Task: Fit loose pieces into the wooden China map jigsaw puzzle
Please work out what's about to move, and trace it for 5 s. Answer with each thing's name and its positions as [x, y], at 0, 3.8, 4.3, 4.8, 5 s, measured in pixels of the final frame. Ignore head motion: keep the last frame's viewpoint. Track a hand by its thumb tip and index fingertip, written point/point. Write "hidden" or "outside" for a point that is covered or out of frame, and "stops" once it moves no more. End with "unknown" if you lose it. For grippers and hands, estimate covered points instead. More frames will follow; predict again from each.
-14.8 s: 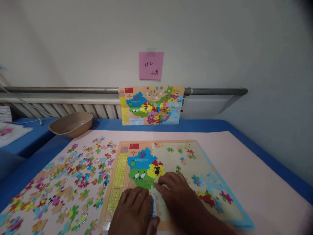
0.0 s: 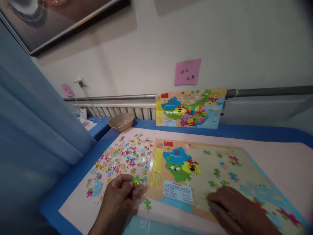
green and yellow puzzle piece: [136, 180] [186, 201] [183, 205] [128, 178] [128, 178]
left hand: [137, 180]/[131, 179] [177, 209]/[176, 199] [179, 213]/[179, 205] [127, 178]/[128, 177] [125, 177]/[127, 178]

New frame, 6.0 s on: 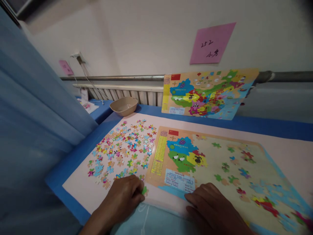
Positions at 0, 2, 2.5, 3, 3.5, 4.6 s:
left hand: [138, 195]/[138, 195] [139, 158]/[141, 161] [170, 198]/[174, 201] unknown

